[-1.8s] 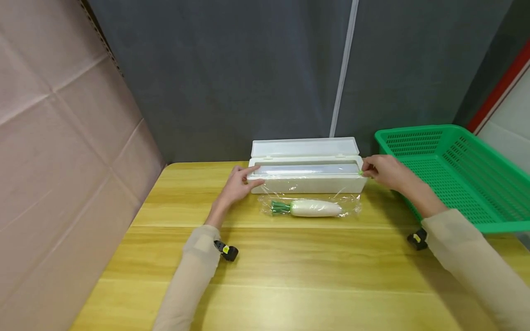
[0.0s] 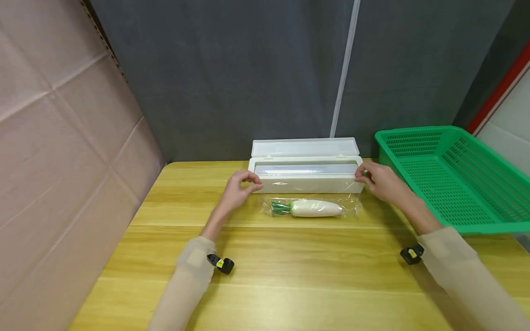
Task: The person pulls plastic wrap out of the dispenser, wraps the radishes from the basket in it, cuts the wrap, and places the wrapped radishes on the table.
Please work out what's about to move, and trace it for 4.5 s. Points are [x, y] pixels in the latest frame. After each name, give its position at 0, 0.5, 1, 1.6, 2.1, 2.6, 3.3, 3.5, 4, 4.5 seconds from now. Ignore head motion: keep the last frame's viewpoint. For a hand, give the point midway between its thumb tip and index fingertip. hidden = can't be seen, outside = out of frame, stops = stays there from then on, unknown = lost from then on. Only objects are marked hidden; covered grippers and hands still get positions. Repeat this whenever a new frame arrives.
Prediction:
left hand: [260, 185] [259, 188] [259, 194] [260, 211] [263, 219] [263, 214] [265, 209] [266, 203] [273, 208] [273, 209]
right hand: [358, 179] [359, 181] [361, 190] [362, 205] [356, 212] [355, 208] [356, 201] [352, 197] [341, 201] [348, 203]

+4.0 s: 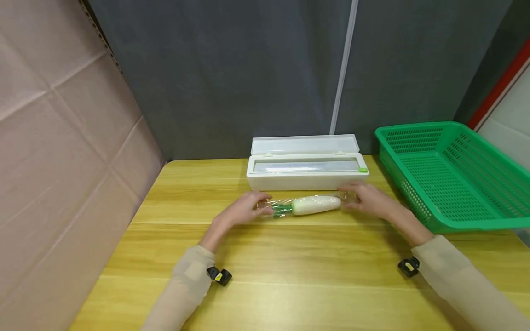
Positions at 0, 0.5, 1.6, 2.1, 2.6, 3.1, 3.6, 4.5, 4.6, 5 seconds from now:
white radish with green top: [307, 205] [308, 204] [307, 180] [313, 185] [313, 185] [312, 185] [309, 186] stops
clear plastic wrap sheet: [307, 204] [309, 204] [310, 180] [316, 184] [316, 184] [315, 184] [313, 185] [312, 186] [313, 187] [309, 186]
left hand: [273, 206] [272, 207] [265, 179] [270, 193] [265, 190] [266, 193] [263, 193] [263, 180] [264, 179] [263, 169]
right hand: [341, 199] [348, 201] [359, 176] [368, 169] [369, 168] [370, 172] [364, 181] [341, 185] [336, 190] [329, 195]

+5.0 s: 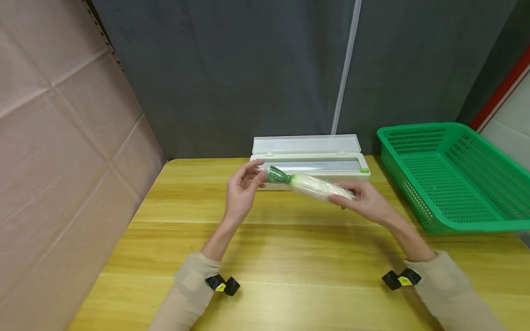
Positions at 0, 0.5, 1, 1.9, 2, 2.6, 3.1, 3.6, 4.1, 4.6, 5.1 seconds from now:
white radish with green top: [308, 186] [302, 173] [287, 177] [264, 168] [262, 167] [246, 168] [234, 170] [223, 170] [211, 171] [200, 176] [184, 179]
clear plastic wrap sheet: [310, 186] [303, 173] [287, 177] [264, 169] [262, 168] [245, 169] [233, 170] [223, 171] [211, 171] [200, 176] [184, 179]
left hand: [264, 169] [279, 179] [290, 182] [268, 166] [265, 165] [247, 163] [234, 164] [223, 165] [211, 166] [199, 171] [182, 179]
right hand: [330, 195] [321, 185] [303, 189] [296, 192] [297, 193] [315, 180] [334, 170] [353, 165] [361, 167] stops

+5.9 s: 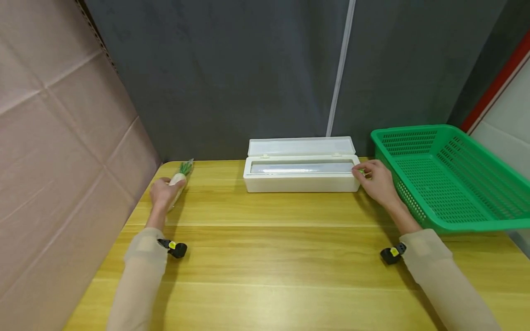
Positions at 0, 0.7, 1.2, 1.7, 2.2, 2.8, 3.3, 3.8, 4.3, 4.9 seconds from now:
left hand: [174, 182] [174, 174] [205, 170] [238, 171] [256, 172] [257, 174] [255, 169] [254, 162] [256, 163] [255, 156]
right hand: [356, 170] [356, 169] [354, 168] [351, 168] [352, 173] [352, 171] [353, 168] [352, 158] [351, 159] [352, 152]

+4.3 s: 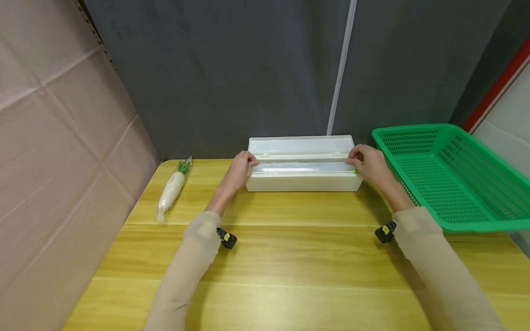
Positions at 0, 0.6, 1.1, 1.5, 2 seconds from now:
clear plastic wrap sheet: [302, 165] [303, 162] [302, 158] [303, 153] hidden
left hand: [256, 162] [254, 155] [252, 146] [250, 138] unknown
right hand: [351, 158] [352, 151] [356, 141] [360, 133] unknown

